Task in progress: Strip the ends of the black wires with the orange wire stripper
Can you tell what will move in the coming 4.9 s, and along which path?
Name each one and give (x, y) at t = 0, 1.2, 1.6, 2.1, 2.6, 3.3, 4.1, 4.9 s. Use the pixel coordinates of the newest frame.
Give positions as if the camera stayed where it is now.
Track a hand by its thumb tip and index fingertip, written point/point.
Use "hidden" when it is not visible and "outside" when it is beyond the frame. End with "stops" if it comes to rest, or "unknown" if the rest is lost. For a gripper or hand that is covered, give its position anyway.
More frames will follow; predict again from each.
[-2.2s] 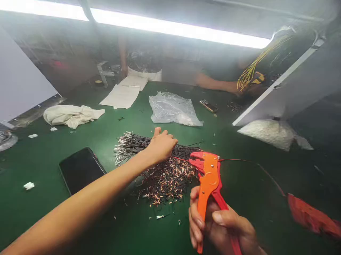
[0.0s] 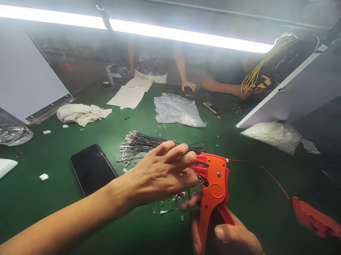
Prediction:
orange wire stripper: (216, 190) (210, 184) (210, 186) (214, 191) (216, 189) stops
single black wire: (169, 140) (177, 182) (178, 180) (172, 173) (176, 181) (175, 183) (176, 183) (178, 185)
left hand: (183, 170)/(187, 178) (191, 180)/(183, 191) (183, 174)/(181, 183) (172, 168)/(175, 172) (177, 176)/(176, 183) (177, 177)/(176, 187) (177, 177)/(175, 186) (179, 180)/(181, 186)
right hand: (217, 228)/(189, 207) (214, 217)/(184, 192) (214, 221)/(185, 190) (216, 229)/(183, 195) (216, 226)/(186, 191) (214, 226)/(189, 198) (217, 225)/(193, 198) (218, 226)/(191, 196)

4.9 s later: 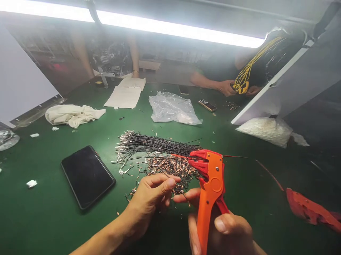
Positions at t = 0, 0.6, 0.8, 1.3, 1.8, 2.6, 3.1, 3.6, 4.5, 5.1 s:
orange wire stripper: (214, 186) (213, 195) (218, 194) (203, 201) (204, 206) (202, 211) (204, 204) (222, 184) (217, 198) (225, 177)
single black wire: (175, 183) (167, 174) (161, 165) (157, 164) (155, 164) (155, 165) (157, 167) (169, 177) (163, 179) (130, 224)
left hand: (176, 178)/(178, 184) (168, 169)/(166, 177) (161, 163)/(163, 167) (154, 162)/(161, 162) (154, 161)/(160, 162) (157, 162)/(160, 163) (161, 162)/(158, 165) (171, 172)/(168, 177) (159, 177)/(173, 173) (172, 201)/(179, 187)
right hand: (217, 222)/(189, 194) (215, 238)/(185, 208) (219, 235)/(189, 205) (209, 254)/(182, 231) outside/(184, 238) outside/(184, 247) (210, 254)/(187, 236) (222, 219)/(198, 187) (219, 240)/(190, 210) (223, 203)/(205, 187)

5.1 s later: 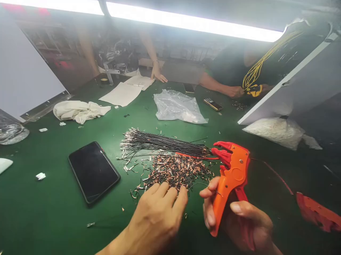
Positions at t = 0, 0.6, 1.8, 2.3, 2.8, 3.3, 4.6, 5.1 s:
orange wire stripper: (234, 177) (226, 180) (214, 203) (210, 208) (206, 210) (203, 207) hidden (218, 210)
single black wire: (136, 220) (124, 214) (110, 213) (106, 213) (112, 211) (114, 205) (128, 192) (128, 191)
left hand: (178, 200)/(185, 186) (177, 201)/(180, 215) (166, 180)/(168, 181) (168, 184)/(170, 183) (168, 194)/(174, 188) (172, 198)/(176, 191) (167, 184)/(173, 188) (164, 183)/(173, 191)
right hand: (232, 204)/(213, 187) (230, 213)/(206, 192) (215, 251)/(189, 224) outside/(186, 223) (207, 254)/(184, 230) (204, 236)/(188, 231) unknown

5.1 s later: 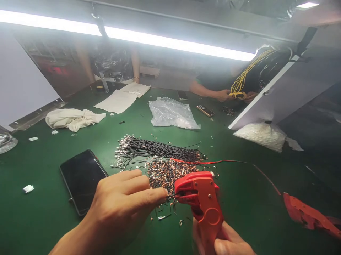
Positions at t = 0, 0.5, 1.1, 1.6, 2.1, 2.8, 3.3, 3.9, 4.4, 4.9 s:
orange wire stripper: (210, 214) (210, 215) (206, 196) (206, 202) (206, 197) (208, 192) (210, 197) (204, 194) (199, 198) (198, 198)
single black wire: (123, 198) (123, 200) (124, 203) (112, 218) (134, 222) (129, 208) (119, 208) (120, 208) (121, 211) (123, 212)
left hand: (158, 190)/(166, 197) (153, 188)/(165, 196) (160, 193)/(166, 191) (170, 203)/(175, 199) (192, 229)/(189, 207) (176, 210)/(183, 208) (164, 201)/(171, 195) (166, 197)/(170, 196) (174, 200)/(176, 199) (176, 205)/(180, 203)
right hand: (217, 253)/(194, 238) (210, 249)/(186, 232) (210, 227)/(191, 221) (209, 245)/(186, 225) (205, 240)/(182, 206) (217, 232)/(182, 203) (216, 249)/(188, 202) (211, 236)/(185, 208) (204, 241)/(180, 211) unknown

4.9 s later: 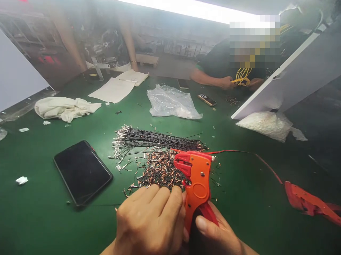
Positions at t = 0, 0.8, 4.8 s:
orange wire stripper: (200, 189) (199, 189) (207, 201)
single black wire: (118, 205) (121, 204) (113, 189)
left hand: (176, 197)/(181, 194) (177, 197)/(181, 192) (160, 178)/(170, 182)

